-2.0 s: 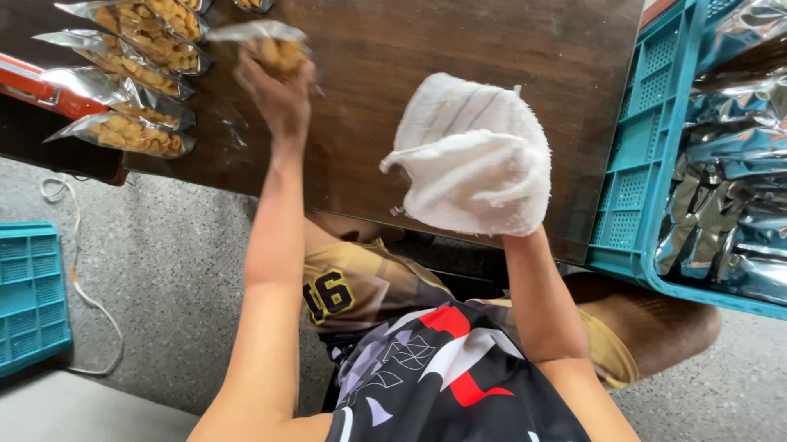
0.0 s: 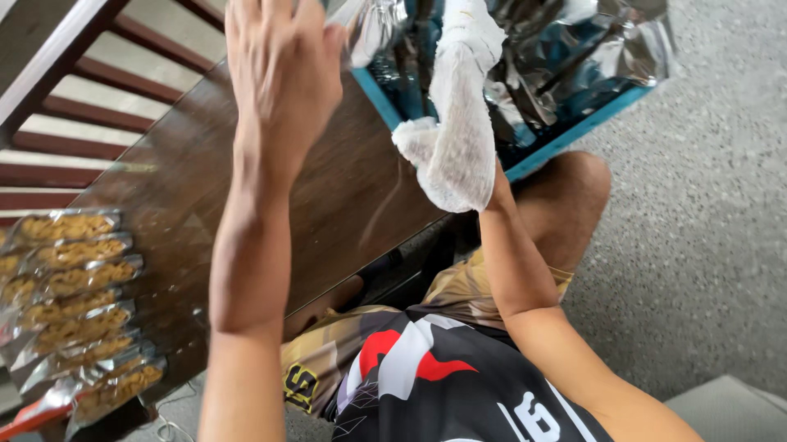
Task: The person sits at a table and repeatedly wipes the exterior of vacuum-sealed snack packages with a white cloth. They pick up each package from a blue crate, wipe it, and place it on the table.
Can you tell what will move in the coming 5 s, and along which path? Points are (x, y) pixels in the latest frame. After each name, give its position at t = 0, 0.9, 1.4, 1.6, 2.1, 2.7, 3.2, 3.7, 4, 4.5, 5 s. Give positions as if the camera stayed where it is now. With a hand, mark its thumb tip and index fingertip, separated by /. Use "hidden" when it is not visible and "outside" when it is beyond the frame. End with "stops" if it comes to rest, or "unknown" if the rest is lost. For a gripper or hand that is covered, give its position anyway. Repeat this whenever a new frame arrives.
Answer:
white cloth: (457, 117) (332, 206) (332, 231) (335, 256) (313, 229) (339, 228) (339, 240) (342, 239) (342, 234) (347, 236) (285, 259)
foil snack pouch: hidden (245, 236) (282, 223) (262, 256) (260, 267) (273, 243) (265, 256) (269, 263) (271, 262) (266, 263) (212, 284)
right hand: (437, 116)/(444, 80) (304, 222)/(301, 184) (307, 248)/(287, 204) (310, 277)/(286, 241) (309, 259)/(291, 233) (313, 226)/(301, 213) (313, 247)/(297, 221) (324, 249)/(321, 239) (324, 236)/(327, 229) (322, 230)/(320, 224) (266, 273)/(247, 253)

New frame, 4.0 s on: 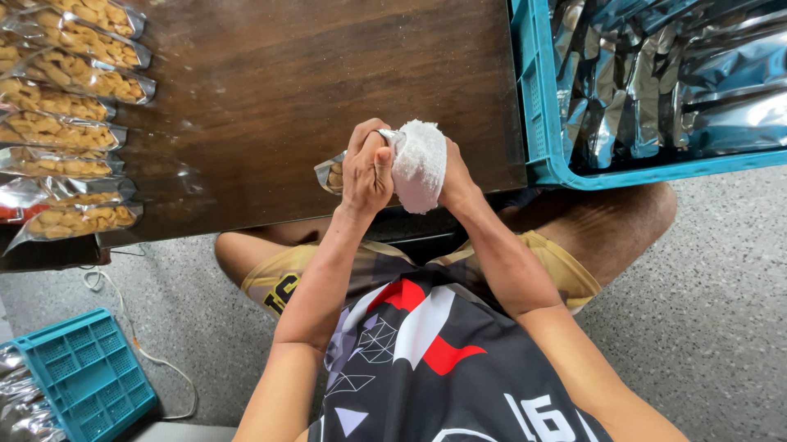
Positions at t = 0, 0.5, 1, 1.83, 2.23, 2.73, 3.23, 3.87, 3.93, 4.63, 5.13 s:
white cloth: (419, 166) (427, 170) (372, 166) (345, 96) (581, 85) (737, 125) (691, 102) (434, 121) (441, 121) (428, 177) (416, 132)
foil snack pouch: (363, 162) (361, 162) (294, 157) (105, 67) (108, 107) stops
foil snack pouch: hidden hidden hidden hidden hidden hidden outside (400, 79) (407, 100) (386, 134) (379, 168)
left hand: (385, 152)/(387, 152) (376, 152)/(382, 153) (335, 165)/(290, 136) (142, 83)/(103, 92) (428, 13)/(415, 53) outside outside (414, 110)/(416, 105) (402, 113)/(404, 117) (387, 162)/(363, 90) (394, 165)/(369, 134)
right hand: (401, 159)/(404, 153) (407, 152)/(403, 145) (343, 172)/(330, 141) (345, 82)/(338, 51) (611, 53)/(610, 11) outside/(784, 32) (689, 76)/(709, 39) (391, 129)/(405, 84) (395, 122)/(410, 78) (384, 173)/(377, 148) (400, 160)/(392, 140)

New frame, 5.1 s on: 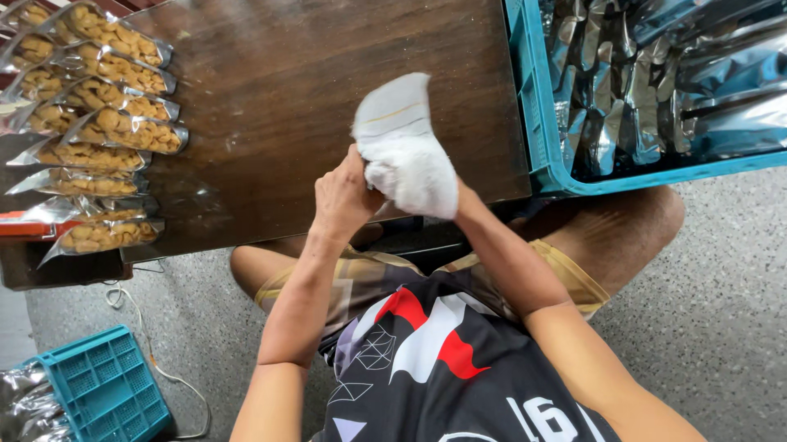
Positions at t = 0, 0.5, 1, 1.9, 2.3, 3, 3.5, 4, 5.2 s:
white cloth: (406, 147) (427, 172) (433, 175) (434, 185) (433, 185) (428, 184) stops
foil snack pouch: (373, 182) (371, 184) (374, 160) (369, 170) (363, 175) (360, 182) (360, 183) (355, 185) (378, 175)
left hand: (386, 178)/(362, 151) (393, 181)/(365, 165) (367, 145)/(362, 153) (390, 147)/(378, 155) (388, 153)/(373, 156) (400, 160)/(390, 159) (385, 159)/(387, 153) (379, 160)/(371, 150) (370, 140)/(370, 146)
right hand: (392, 174)/(384, 155) (399, 175)/(395, 160) (403, 165)/(399, 161) (402, 179)/(396, 164) (402, 175)/(395, 165) (407, 170)/(402, 161) (411, 175)/(407, 164) (406, 183)/(404, 170) (406, 179)/(399, 156)

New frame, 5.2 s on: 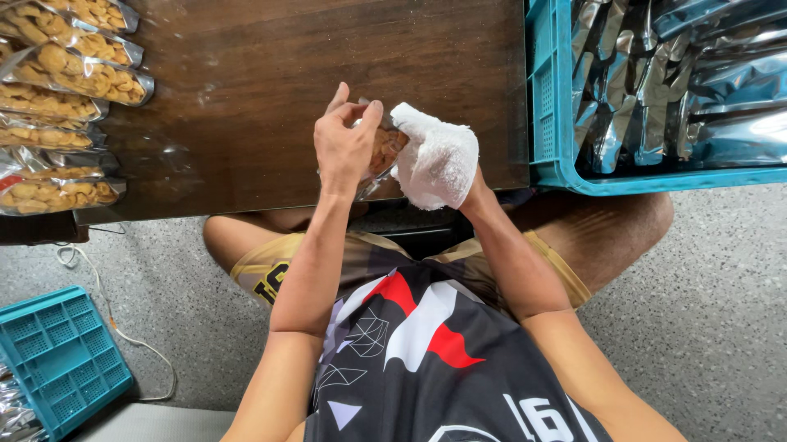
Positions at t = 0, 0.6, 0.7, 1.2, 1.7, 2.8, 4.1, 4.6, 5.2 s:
white cloth: (437, 160) (440, 165) (441, 163) (438, 157) (438, 160) (431, 150) (614, 55) (756, 114) (760, 93)
foil snack pouch: (381, 147) (369, 145) (369, 147) (366, 151) (394, 152) (350, 143) (57, 82) stops
left hand: (377, 108)/(375, 114) (396, 110)/(384, 130) (400, 113)/(384, 130) (411, 132)/(401, 135) (394, 138)/(393, 110) (363, 165)/(314, 115) (457, 6)/(422, 38) unknown
right hand: (412, 156)/(407, 129) (416, 150)/(407, 132) (418, 152)/(411, 136) (417, 142)/(417, 134) (423, 138)/(419, 134) (396, 135)/(393, 127) (673, 31)/(654, 25) outside (742, 45)/(727, 41)

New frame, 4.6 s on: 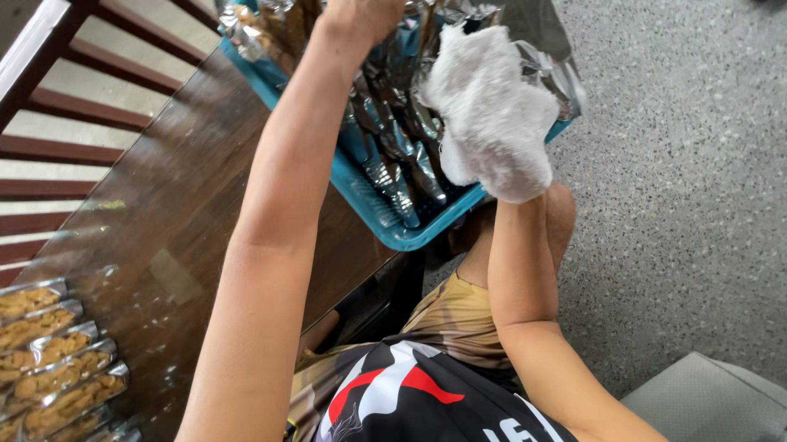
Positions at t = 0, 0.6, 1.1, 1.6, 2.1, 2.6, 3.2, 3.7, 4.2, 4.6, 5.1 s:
white cloth: (492, 110) (452, 124) (282, 243) (247, 295) (263, 279) (274, 274) (302, 289) (312, 246) (308, 255) (333, 243) (311, 266)
foil snack pouch: hidden (412, 77) (196, 320) (196, 328) (207, 309) (195, 331) (220, 292) (233, 312) (257, 316) (259, 310) (236, 321)
right hand: (491, 71)/(481, 71) (405, 118)/(404, 113) (233, 258)/(241, 244) (219, 329)/(201, 287) (227, 325)/(212, 284) (243, 316)/(216, 276) (269, 278)/(260, 261) (284, 266)/(278, 261) (293, 274)/(285, 261) (306, 257)/(307, 250) (286, 280)/(266, 267)

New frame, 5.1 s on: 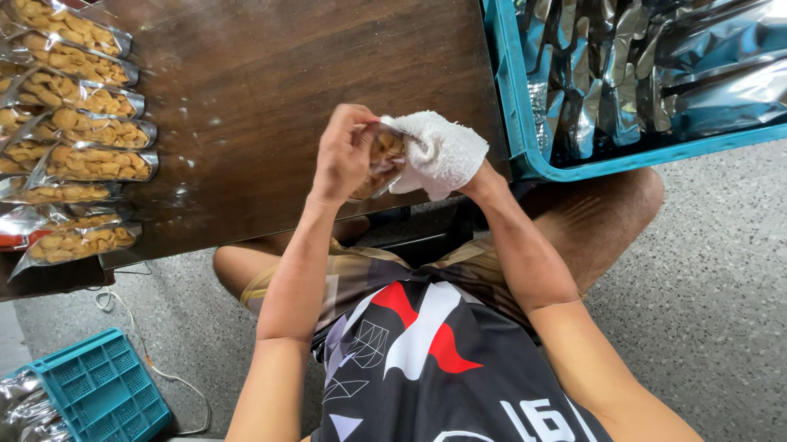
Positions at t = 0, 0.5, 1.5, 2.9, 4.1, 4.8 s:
white cloth: (439, 153) (438, 160) (388, 147) (234, 84) (608, 4) (347, 35)
foil snack pouch: (380, 157) (381, 149) (287, 166) (93, 149) stops
foil snack pouch: hidden hidden hidden hidden outside (305, 55)
left hand: (376, 125)/(374, 119) (384, 131)/(383, 138) (333, 123)/(324, 120) (184, 81)/(207, 73) outside (309, 70)/(306, 90)
right hand: (405, 151)/(392, 127) (405, 145)/(384, 116) (366, 132)/(365, 123) (199, 121)/(186, 97) (555, 16)/outside (313, 66)/(332, 53)

